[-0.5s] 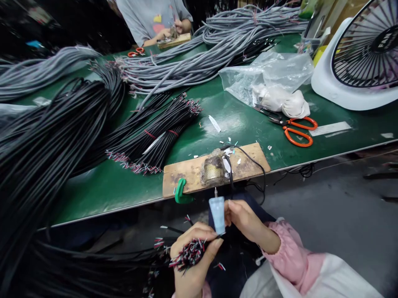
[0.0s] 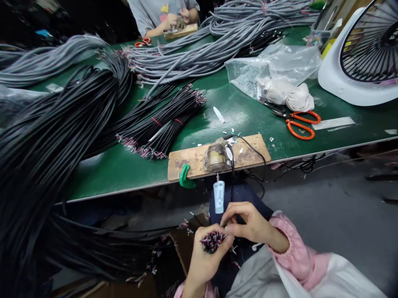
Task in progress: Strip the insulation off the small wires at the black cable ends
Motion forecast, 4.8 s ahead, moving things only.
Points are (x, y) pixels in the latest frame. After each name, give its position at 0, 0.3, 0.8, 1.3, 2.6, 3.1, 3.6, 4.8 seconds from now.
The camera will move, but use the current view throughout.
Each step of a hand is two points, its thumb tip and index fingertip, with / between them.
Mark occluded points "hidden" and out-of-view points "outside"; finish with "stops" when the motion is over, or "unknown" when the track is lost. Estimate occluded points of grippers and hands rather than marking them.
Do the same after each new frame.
bundle of black cables with red and white wire ends: (212, 242) (215, 243) (211, 244) (211, 242) (202, 242) (203, 246) (203, 248) (204, 249)
left hand: (231, 233)/(228, 246) (232, 234)/(230, 236) (228, 235)/(223, 243) (228, 232)/(223, 240) (217, 227)/(218, 235) (221, 231)/(220, 237) (224, 233)/(222, 238) (226, 234)/(223, 239)

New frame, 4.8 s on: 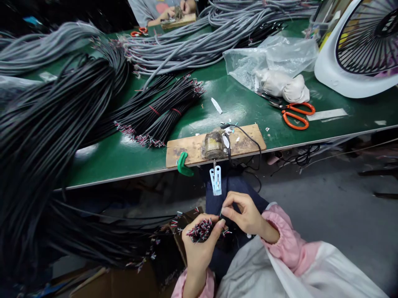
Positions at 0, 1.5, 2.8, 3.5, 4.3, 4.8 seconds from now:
bundle of black cables with red and white wire ends: (201, 231) (201, 228) (199, 230) (197, 224) stops
right hand: (220, 210)/(222, 216) (223, 201)/(225, 209) (220, 213)/(218, 214) (219, 208)/(213, 209) (218, 203)/(215, 209) (220, 208)/(217, 214)

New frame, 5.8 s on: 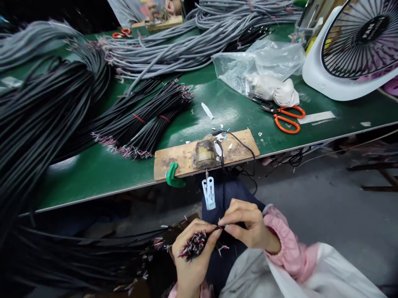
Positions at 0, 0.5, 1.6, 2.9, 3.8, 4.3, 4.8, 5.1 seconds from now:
bundle of black cables with red and white wire ends: (193, 246) (178, 247) (194, 241) (203, 241) (206, 238) (208, 239) (201, 242) (202, 243)
left hand: (218, 229)/(216, 235) (211, 220)/(207, 228) (219, 224)/(217, 237) (222, 227)/(216, 238) (220, 227)/(220, 233) (221, 229)/(217, 234) (217, 231)/(215, 238) (218, 229)/(217, 235)
right hand: (226, 230)/(216, 228) (207, 182)/(198, 198) (217, 209)/(216, 214) (215, 231)/(214, 228) (215, 228)/(213, 228) (217, 229)/(217, 232) (213, 229)/(213, 231) (215, 227)/(217, 233)

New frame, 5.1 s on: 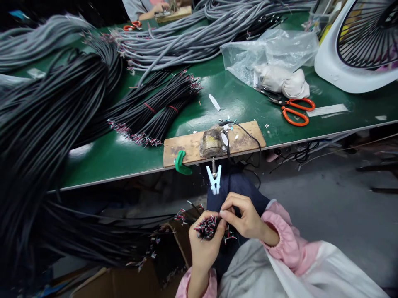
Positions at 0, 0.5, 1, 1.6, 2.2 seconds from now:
bundle of black cables with red and white wire ends: (207, 228) (204, 234) (209, 231) (216, 234) (207, 232)
left hand: (222, 216)/(221, 222) (222, 222)/(222, 228) (226, 219)/(227, 225) (233, 223)/(233, 218) (224, 219)/(224, 224)

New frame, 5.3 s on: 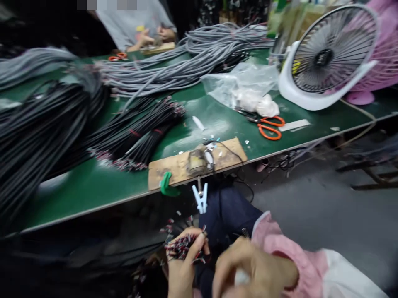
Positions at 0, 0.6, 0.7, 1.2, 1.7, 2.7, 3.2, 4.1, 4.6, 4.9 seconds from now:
bundle of black cables with red and white wire ends: hidden (183, 246) (181, 245) (180, 247) (179, 249) (182, 245) (178, 246) (176, 233) stops

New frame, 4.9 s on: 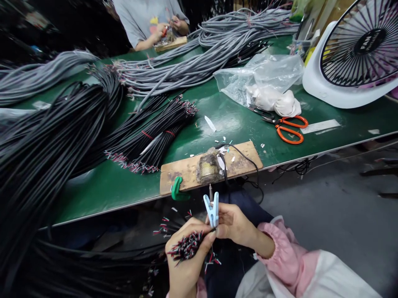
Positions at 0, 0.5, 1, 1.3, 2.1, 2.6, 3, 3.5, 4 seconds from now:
bundle of black cables with red and white wire ends: (187, 247) (196, 252) (201, 258) (203, 263) (204, 267) (214, 269) (206, 265) (205, 267) (202, 267)
left hand: (216, 230)/(214, 235) (219, 241)/(217, 252) (218, 247)/(212, 254) (223, 252)/(219, 258) (226, 254)/(222, 263) (237, 258)/(232, 275) (228, 251)/(225, 264) (228, 253)/(223, 264) (225, 254)/(221, 267)
right hand: (216, 238)/(210, 225) (214, 250)/(216, 244) (225, 275)/(227, 273) (222, 247)/(221, 246) (221, 249)/(225, 253) (221, 249)/(232, 256) (220, 248)/(223, 250) (222, 242)/(229, 251) (219, 250)/(223, 255)

